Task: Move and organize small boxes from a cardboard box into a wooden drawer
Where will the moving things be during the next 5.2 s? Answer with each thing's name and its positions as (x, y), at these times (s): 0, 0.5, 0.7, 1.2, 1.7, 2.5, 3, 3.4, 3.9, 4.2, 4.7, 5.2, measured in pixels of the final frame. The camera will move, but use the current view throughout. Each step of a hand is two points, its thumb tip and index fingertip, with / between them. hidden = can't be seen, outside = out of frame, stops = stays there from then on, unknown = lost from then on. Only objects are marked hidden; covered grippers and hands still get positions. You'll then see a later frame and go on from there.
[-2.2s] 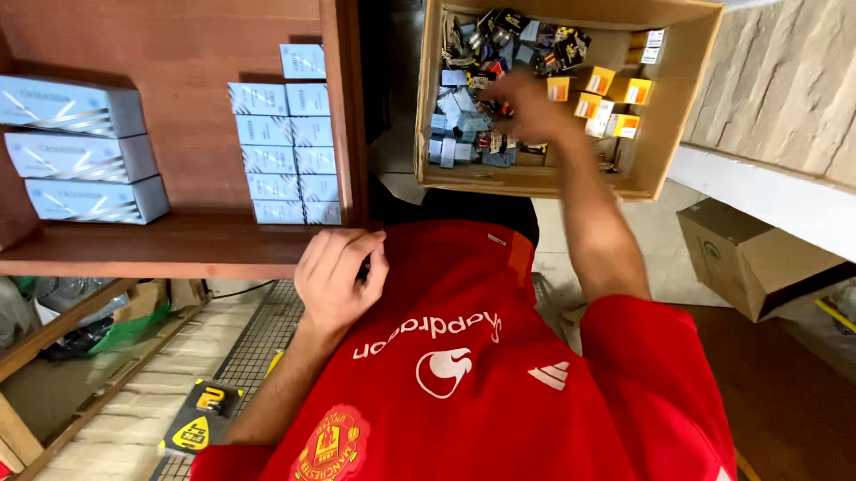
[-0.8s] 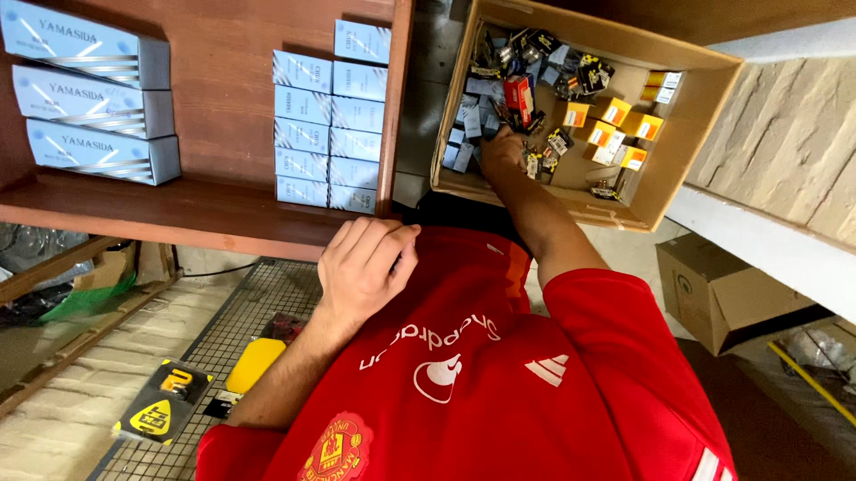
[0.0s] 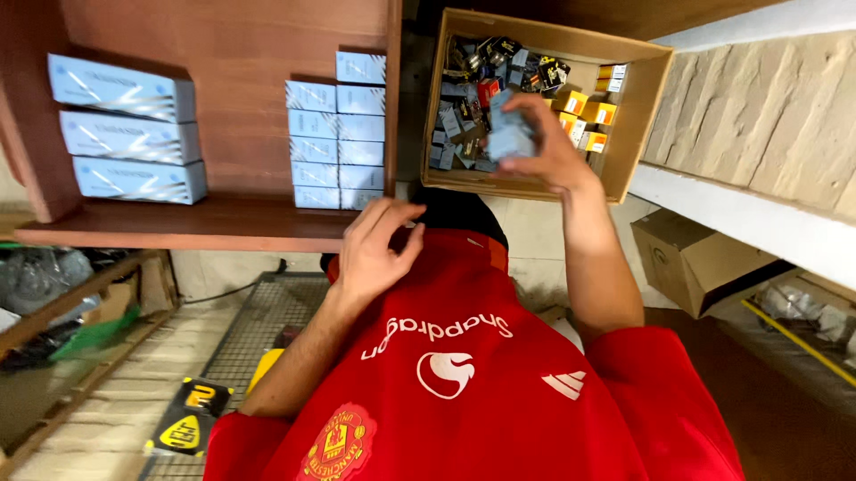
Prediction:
small light-blue box: hidden (284, 223) (204, 231) (276, 185) (278, 190) (270, 189) stops
small light-blue box: hidden (285, 266) (213, 281) (272, 227) (244, 222) (208, 152) (240, 178) (232, 178) (257, 174) (256, 172) (266, 169) (266, 169)
small light-blue box: hidden (309, 252) (226, 259) (303, 228) (269, 220) (106, 136) (127, 140) (218, 51) (286, 41) (304, 41) (309, 59) (305, 58)
left hand: (419, 221)/(423, 205) (248, 266)/(239, 205) (197, 258)/(190, 210) (251, 195)/(263, 169) (251, 197)/(269, 182) (122, 158)/(102, 128) (127, 153)/(127, 124) (223, 72)/(210, 30) (291, 50)/(276, 13) (310, 59)/(306, 16) (312, 55)/(320, 49) (294, 121)/(279, 57)
right hand: (497, 175)/(500, 113) (325, 284)/(275, 216) (239, 281)/(193, 220) (301, 228)/(294, 186) (255, 216)/(265, 190) (216, 177)/(201, 142) (257, 175)/(218, 157) (253, 181)/(217, 149) (270, 169)/(242, 162) (269, 172)/(233, 149) (358, 165)/(352, 160) (509, 176)/(506, 164)

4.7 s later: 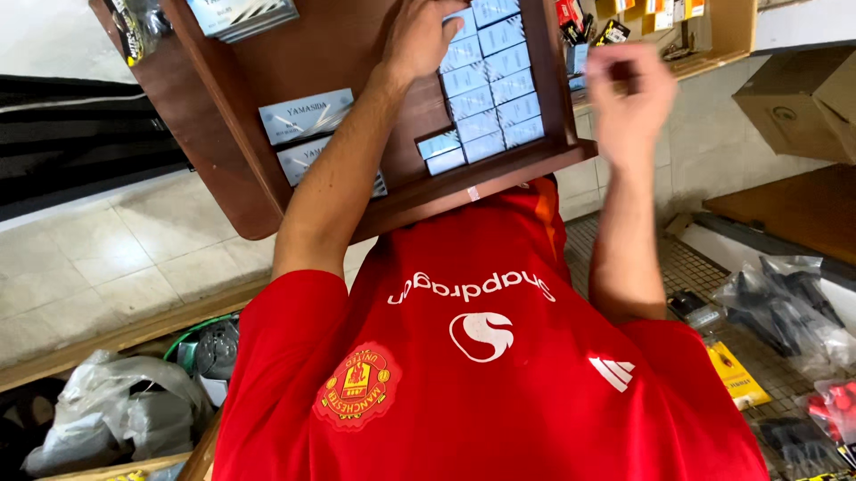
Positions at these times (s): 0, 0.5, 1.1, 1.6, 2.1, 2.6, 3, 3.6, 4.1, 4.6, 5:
small light-blue box: hidden hidden hidden hidden hidden hidden hidden hidden (526, 59) (402, 78) (417, 128)
small light-blue box: hidden hidden hidden hidden hidden hidden hidden hidden hidden (406, 125) (404, 161)
left hand: (461, 21)/(466, 12) (493, 68)/(472, 14) (606, 85)/(597, 59) (595, 87)/(588, 69) (597, 91)/(592, 69) (599, 97)/(594, 76) (600, 99)/(594, 78) (592, 104)/(591, 81) (514, 126)/(462, 48) (418, 144)/(401, 114) (417, 181)/(407, 134)
right hand: (586, 67)/(589, 59) (660, 60)/(655, 49) (574, 69)/(597, 30) (570, 68)/(568, 59) (530, 64)/(539, 61) (517, 54)/(524, 50) (515, 46)/(518, 57) (604, 10)/(582, 12) (535, 90)/(486, 83) (389, 115)/(401, 104) (414, 163)/(424, 131)

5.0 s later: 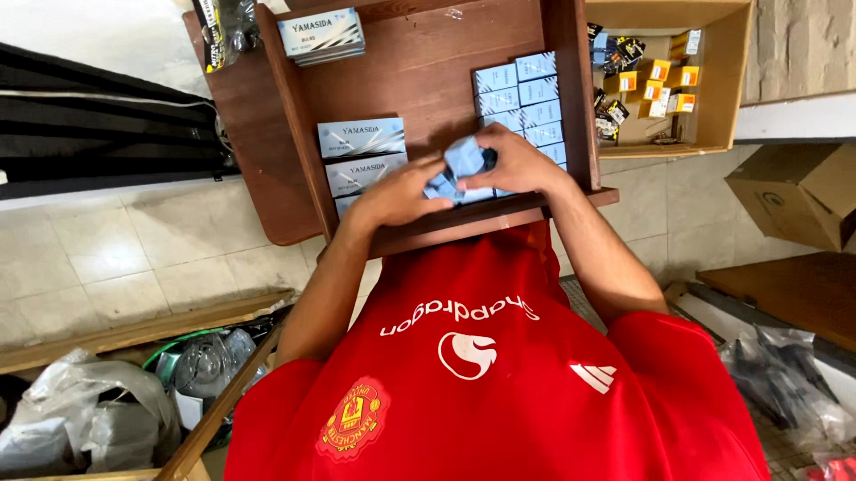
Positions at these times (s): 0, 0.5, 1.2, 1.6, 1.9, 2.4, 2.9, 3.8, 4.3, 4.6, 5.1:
small light-blue box: (464, 156) (504, 130) (482, 47) (474, 45) (461, 147) (475, 155) (464, 156) (464, 156) (464, 154) (464, 155) (459, 147)
small light-blue box: hidden hidden (496, 159) (531, 148) (589, 114) (540, 117) (448, 138) (457, 134) (463, 133) stops
small light-blue box: hidden hidden hidden (555, 148) (621, 116) (572, 107) (521, 110) (450, 113) (453, 64) (459, 75) (459, 48)
small light-blue box: (445, 186) (466, 187) (446, 190) stops
left hand: (460, 203)/(452, 162) (463, 207)/(474, 165) (477, 65)/(474, 37) (465, 63)/(468, 33) (449, 156)/(456, 132) (476, 167)/(473, 133) (438, 201)/(445, 175) (441, 166)/(451, 145) (449, 171)/(446, 147) (451, 172)/(446, 147) (448, 163)/(444, 139)
right hand: (458, 187)/(467, 161) (498, 147)/(484, 126) (490, 182)/(503, 145) (520, 167)/(536, 136) (579, 124)/(596, 105) (536, 135)/(550, 98) (453, 152)/(444, 124) (448, 131)/(447, 101) (449, 80)/(456, 54) (463, 93)/(464, 64) (463, 58)/(468, 44)

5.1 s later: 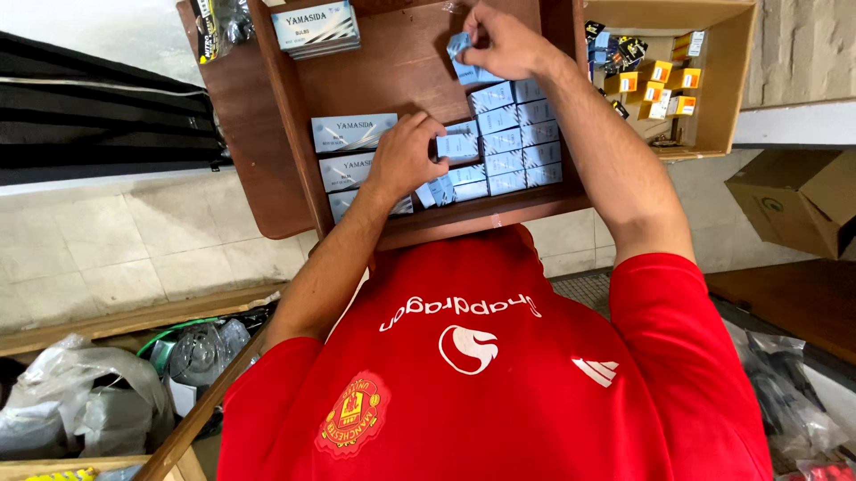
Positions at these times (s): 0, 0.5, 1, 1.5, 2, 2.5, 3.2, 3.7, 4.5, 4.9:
small light-blue box: (456, 146) (451, 106) (456, 83) (468, 83) (451, 84) stops
small light-blue box: (459, 45) (469, 48) (503, 40) (501, 31) (446, 114) (446, 114) (456, 112) stops
small light-blue box: (441, 188) (441, 188) (441, 188) (441, 188) (441, 188) (442, 185) (441, 145) (441, 120) (455, 149) (465, 143)
left hand: (444, 160)/(441, 137) (441, 124)/(437, 106) (446, 99)/(448, 71) (473, 100)/(479, 60) (422, 138)/(423, 92) (434, 200)/(449, 168) (438, 158)/(437, 137) (435, 131)/(432, 111) (448, 160)/(449, 140) (451, 157)/(445, 147)
right hand: (462, 56)/(468, 42) (469, 50)/(472, 37) (500, 49)/(507, 36) (498, 50)/(503, 34) (462, 129)/(455, 110) (458, 156)/(460, 128) (469, 168)/(468, 141) (474, 195)/(467, 153) (486, 194)/(473, 181) (489, 166)/(490, 152)

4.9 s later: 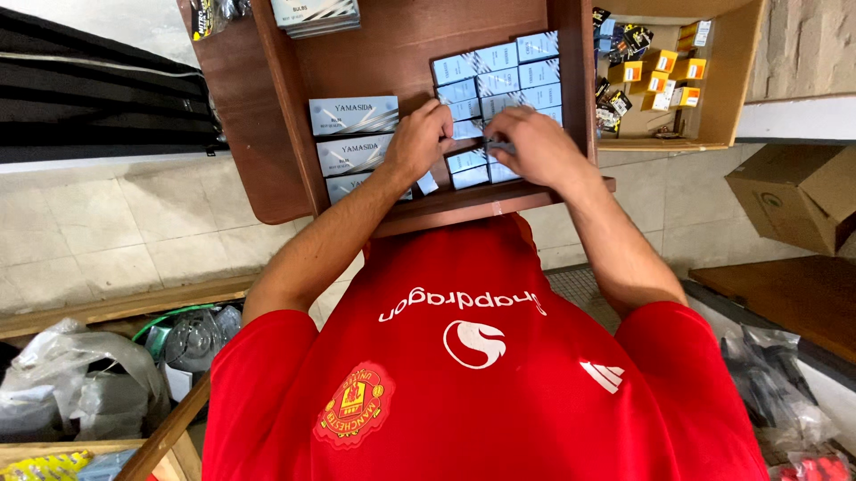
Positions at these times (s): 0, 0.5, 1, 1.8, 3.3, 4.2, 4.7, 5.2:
small light-blue box: (427, 183) (433, 187) (437, 157) (466, 143) stops
left hand: (453, 145)/(447, 134) (427, 171)/(434, 169) (426, 154)/(426, 151) (454, 164)/(467, 132) (458, 128)/(453, 111) (452, 108)/(450, 83) (451, 104)/(448, 80) (435, 92)/(443, 51)
right hand: (492, 153)/(493, 139) (474, 139)/(469, 118) (465, 112)/(460, 63) (455, 81)/(446, 52) (451, 74)/(451, 41) (474, 77)/(466, 47) (500, 60)/(500, 32) (607, 45)/(613, 31)

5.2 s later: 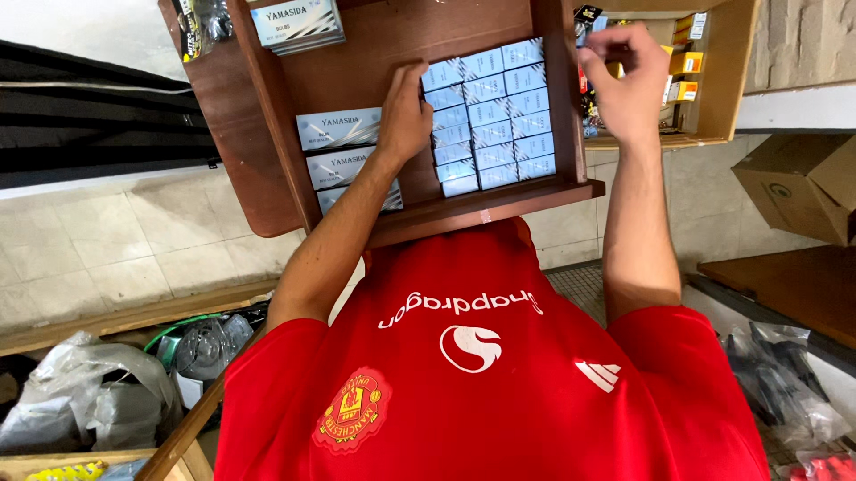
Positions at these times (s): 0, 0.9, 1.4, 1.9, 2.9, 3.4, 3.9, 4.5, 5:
left hand: (419, 103)/(424, 63) (444, 109)/(457, 46) (438, 175)/(437, 151) (445, 155)/(449, 137) (507, 178)/(503, 141) (524, 153)/(522, 145) (530, 141)/(529, 140) (532, 137)/(532, 137) (529, 145)/(528, 145)
right hand: (583, 52)/(587, 39) (651, 106)/(661, 100) (657, 142)/(664, 139) (663, 142)/(669, 138) (578, 133)/(581, 124) (535, 81)/(570, 56) (535, 81)/(565, 55) (551, 94)/(558, 56) (566, 82)/(591, 54)

